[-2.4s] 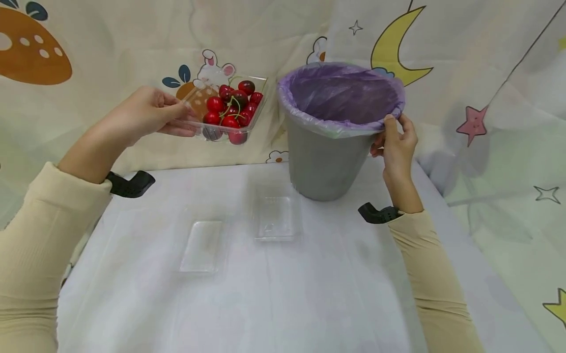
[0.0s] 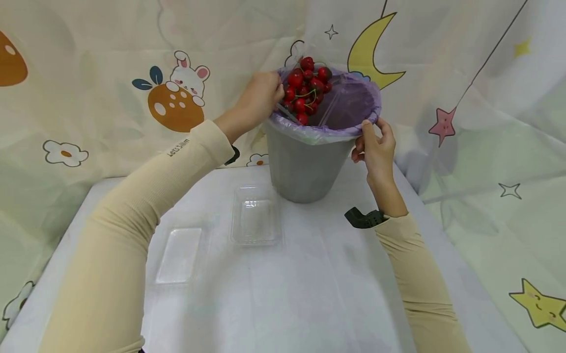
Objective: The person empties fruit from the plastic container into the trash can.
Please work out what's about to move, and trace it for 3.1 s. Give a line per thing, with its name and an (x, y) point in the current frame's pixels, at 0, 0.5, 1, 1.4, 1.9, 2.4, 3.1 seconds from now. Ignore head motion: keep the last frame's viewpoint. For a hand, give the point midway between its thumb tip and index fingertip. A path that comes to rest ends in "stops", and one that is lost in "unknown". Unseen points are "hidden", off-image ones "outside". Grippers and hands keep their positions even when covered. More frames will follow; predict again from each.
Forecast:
clear plastic fruit container: (307, 88) (308, 91) (312, 94) (314, 94) (315, 94) (303, 85) (261, 67)
bunch of red cherries: (306, 89) (307, 92) (308, 100) (301, 108) hidden hidden hidden
left hand: (278, 90) (281, 90) (281, 90) (282, 86) (291, 79) (276, 71) (235, 89)

